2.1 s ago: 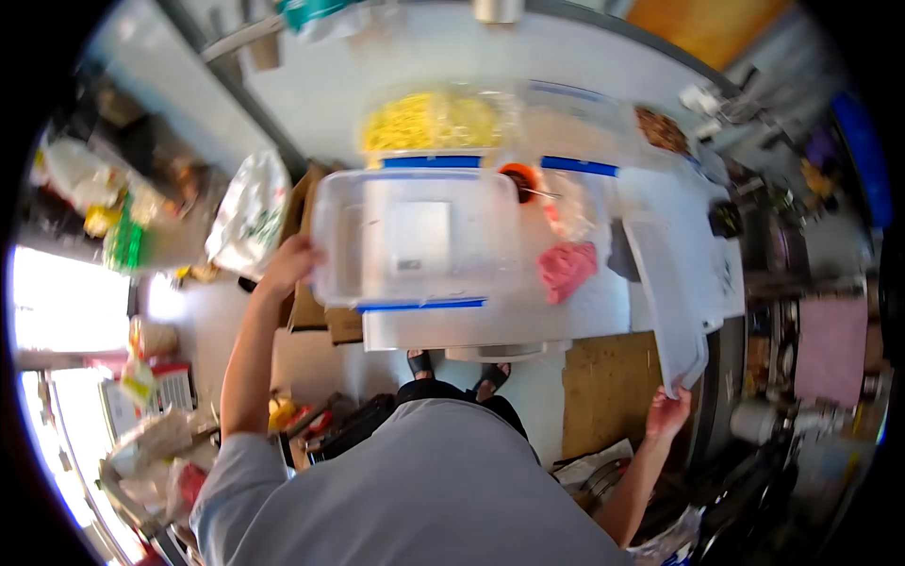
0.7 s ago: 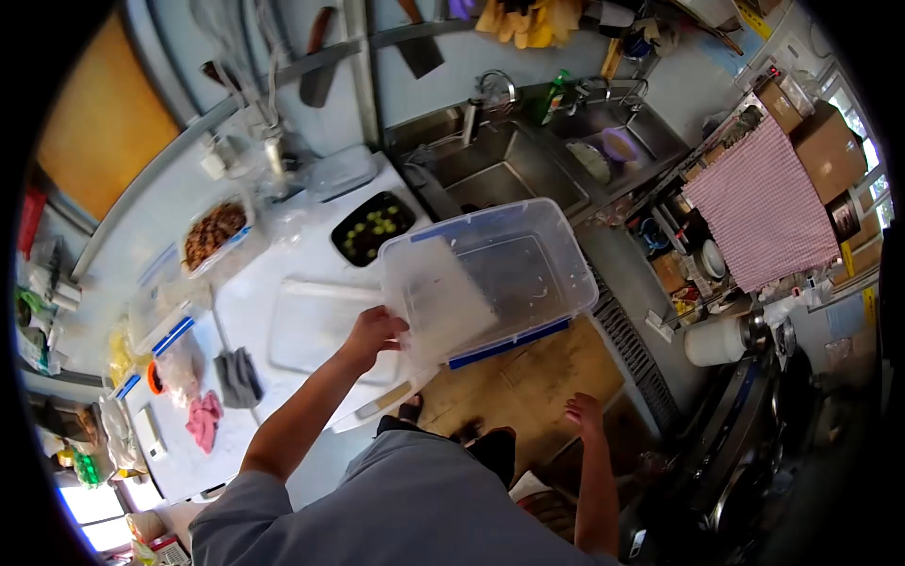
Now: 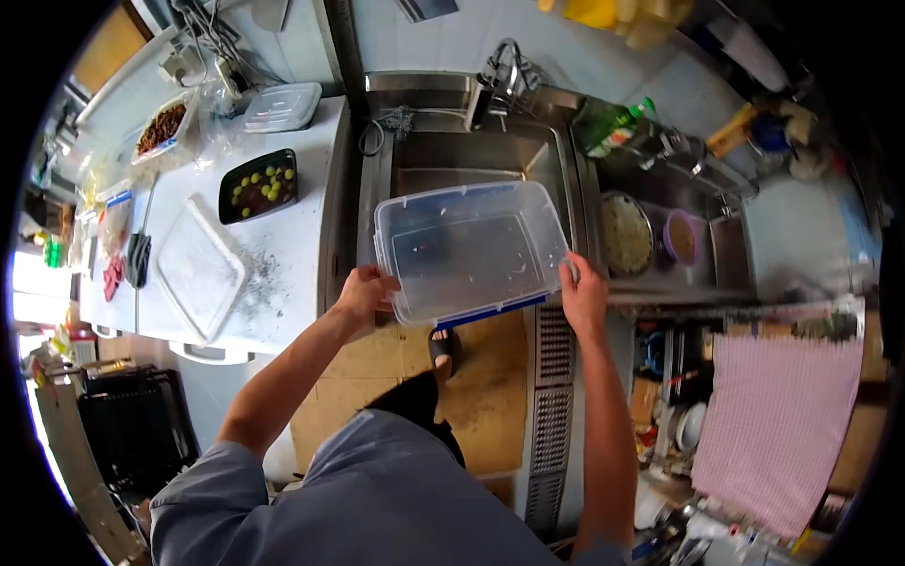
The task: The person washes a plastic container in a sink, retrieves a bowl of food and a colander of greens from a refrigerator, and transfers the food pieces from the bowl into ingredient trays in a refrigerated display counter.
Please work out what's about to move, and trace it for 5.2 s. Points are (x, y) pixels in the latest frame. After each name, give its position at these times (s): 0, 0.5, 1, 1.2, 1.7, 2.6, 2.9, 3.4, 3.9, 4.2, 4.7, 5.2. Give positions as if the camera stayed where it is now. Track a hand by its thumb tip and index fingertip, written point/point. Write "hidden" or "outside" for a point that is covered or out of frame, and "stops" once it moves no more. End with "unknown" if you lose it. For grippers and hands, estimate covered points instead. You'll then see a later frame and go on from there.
clear plastic container with blue latches: (472, 252) (474, 205) (488, 198) (508, 189) (474, 169) (470, 186) (488, 181) (494, 174) (493, 181) (516, 183) (478, 165) (468, 195)
left hand: (397, 283)/(396, 281) (420, 242)/(415, 243) (425, 236)/(420, 235) (452, 218)/(445, 216) (429, 161)/(419, 159) (441, 182)/(432, 181) (454, 177)/(444, 177) (457, 172)/(451, 170) (428, 210)/(421, 206) (456, 209)/(454, 207) (425, 158)/(421, 149) (417, 178)/(413, 179)
right hand: (567, 265)/(570, 258) (495, 140)/(497, 130) (548, 159)/(545, 167) (573, 174)/(569, 168) (537, 193)/(542, 186) (478, 209)/(480, 208) (460, 216)/(459, 217) (451, 210)/(451, 212) (547, 157)/(546, 137) (567, 165)/(569, 156) (541, 195)/(549, 193) (510, 194)/(515, 184)

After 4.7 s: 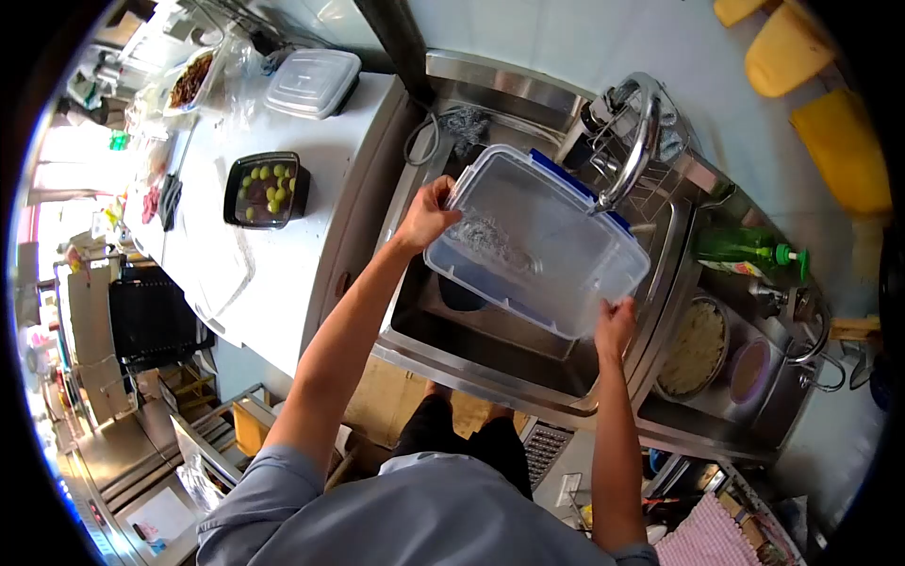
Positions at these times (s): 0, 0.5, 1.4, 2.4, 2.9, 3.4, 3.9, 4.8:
clear plastic container with blue latches: (534, 241) (509, 270) (531, 257) (509, 244) (568, 268) (584, 278) (590, 238) (595, 264)
left hand: (459, 217)/(457, 202) (433, 251)/(429, 247) (442, 247)/(444, 239) (505, 296)/(476, 310) (579, 331)/(606, 283) (584, 284)/(592, 233) (582, 261)/(522, 206) (557, 224)/(570, 222)
right hand: (604, 301)/(615, 304) (574, 270)/(588, 254) (617, 277)/(634, 260) (547, 278)/(559, 269) (651, 268)/(619, 243) (659, 294)/(642, 262) (662, 256)/(649, 237) (653, 295)/(637, 271)

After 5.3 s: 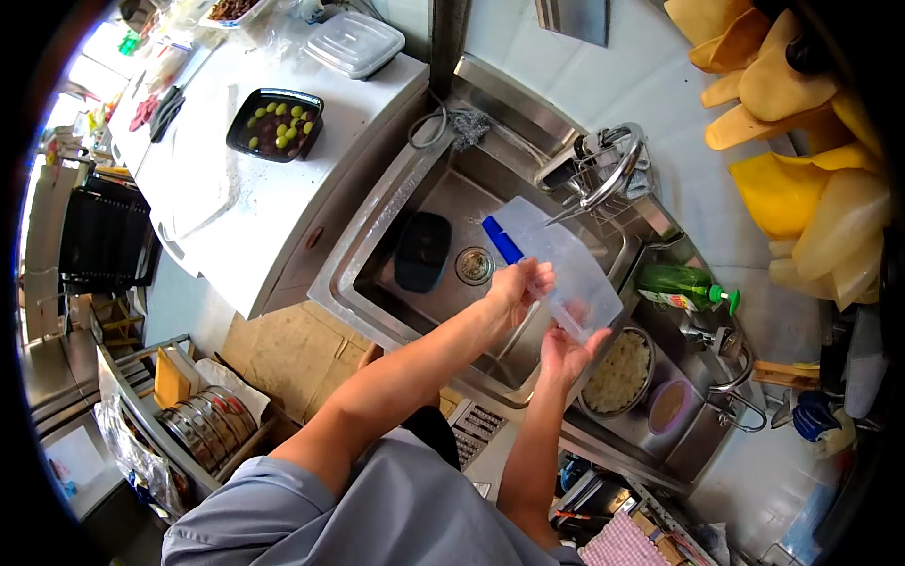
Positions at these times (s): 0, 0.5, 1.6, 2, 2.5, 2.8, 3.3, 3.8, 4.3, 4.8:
clear plastic container with blue latches: (554, 266) (527, 245) (493, 268) (484, 274) (483, 288) (507, 273) (499, 277) (528, 273) (491, 224) (527, 243)
left hand: (533, 259)/(542, 265) (539, 264)/(530, 223) (448, 204)/(433, 206) (434, 210)/(428, 208) (535, 269)/(565, 274) (493, 230)/(523, 236) (459, 203)/(454, 198) (463, 233)/(462, 225) (486, 220)/(485, 210) (587, 265)/(587, 240)
right hand: (606, 323)/(590, 305) (581, 287)/(565, 279) (606, 289)/(587, 284) (568, 312)/(567, 297) (578, 315)/(568, 299) (588, 313)/(583, 293) (584, 329)/(584, 304) (581, 344)/(611, 319) (535, 258)/(546, 252) (583, 257)/(566, 234)

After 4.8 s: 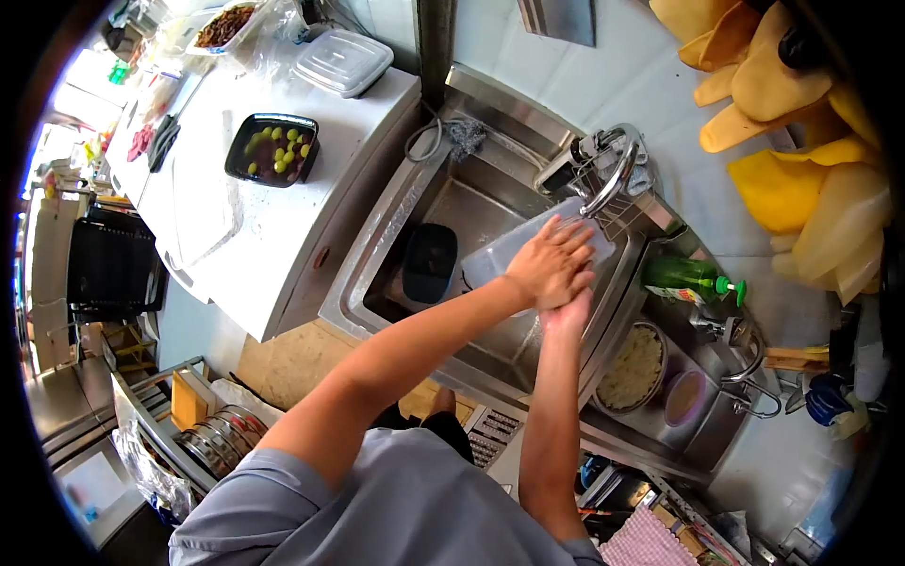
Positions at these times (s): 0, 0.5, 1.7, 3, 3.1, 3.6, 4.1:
clear plastic container with blue latches: (530, 252) (514, 262) (534, 259) (516, 264) (506, 267) (488, 287) (539, 281)
left hand: (590, 271)/(589, 245) (586, 257)/(578, 231) (485, 234)/(474, 216) (462, 207)/(457, 216) (455, 204)/(455, 207) (430, 220)/(416, 226) (467, 238)/(478, 221)
right hand: (586, 262)/(568, 239) (578, 288)/(564, 267) (601, 306)/(596, 288) (592, 315)/(598, 307) (582, 321)/(588, 304) (583, 324)/(585, 327) (584, 364)/(595, 366)

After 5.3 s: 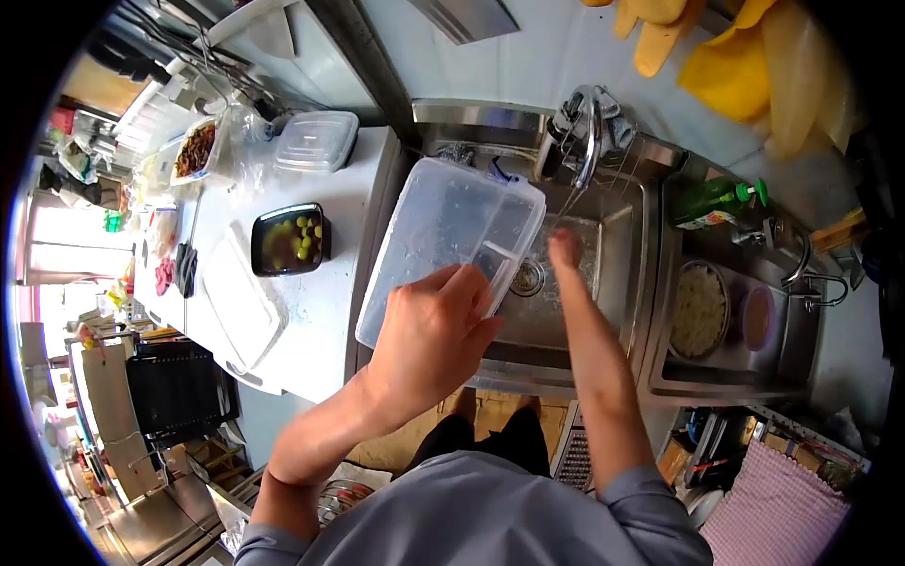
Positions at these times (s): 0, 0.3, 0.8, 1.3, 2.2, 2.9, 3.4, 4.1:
clear plastic container with blue latches: (450, 248) (421, 241) (453, 296) (463, 316) (437, 304) (424, 282) (489, 324) (357, 401)
left hand: (489, 321)/(472, 307) (449, 322)/(426, 315) (457, 342)/(438, 344) (457, 366)/(442, 368) (382, 357)/(358, 339) (346, 394)/(330, 383) (432, 447)/(419, 458) (290, 415)/(273, 395)
right hand: (550, 237)/(558, 233) (564, 184)/(561, 178) (578, 191)/(580, 182) (579, 192)/(577, 179) (578, 233)/(580, 219) (526, 267)/(518, 240) (540, 276)/(527, 263) (571, 381)/(567, 357)

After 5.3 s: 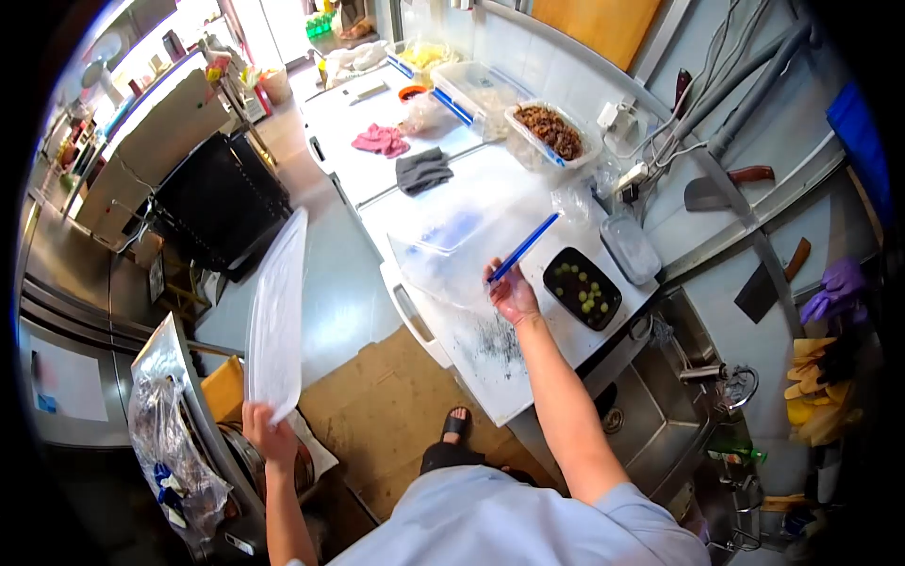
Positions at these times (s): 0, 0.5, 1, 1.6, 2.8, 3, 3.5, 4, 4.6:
large clear plastic lid: (277, 314) (411, 326) (642, 404) (642, 415) (668, 435) (662, 424) (645, 422) (635, 415) (645, 393)
left hand: (273, 409)/(269, 415) (365, 432)/(358, 432) (623, 447)/(627, 445) (632, 425)/(626, 418) (646, 399)/(637, 405) (661, 395)/(659, 395) (654, 419)/(656, 411) (649, 410)/(647, 401) (658, 411)/(651, 399)
right hand: (514, 262)/(504, 256) (515, 283)/(512, 278) (689, 428)/(682, 417) (672, 457)/(669, 443) (701, 465)/(701, 459) (690, 457)/(688, 452) (664, 400)/(671, 399) (671, 412)/(679, 405) (656, 420)/(655, 419)

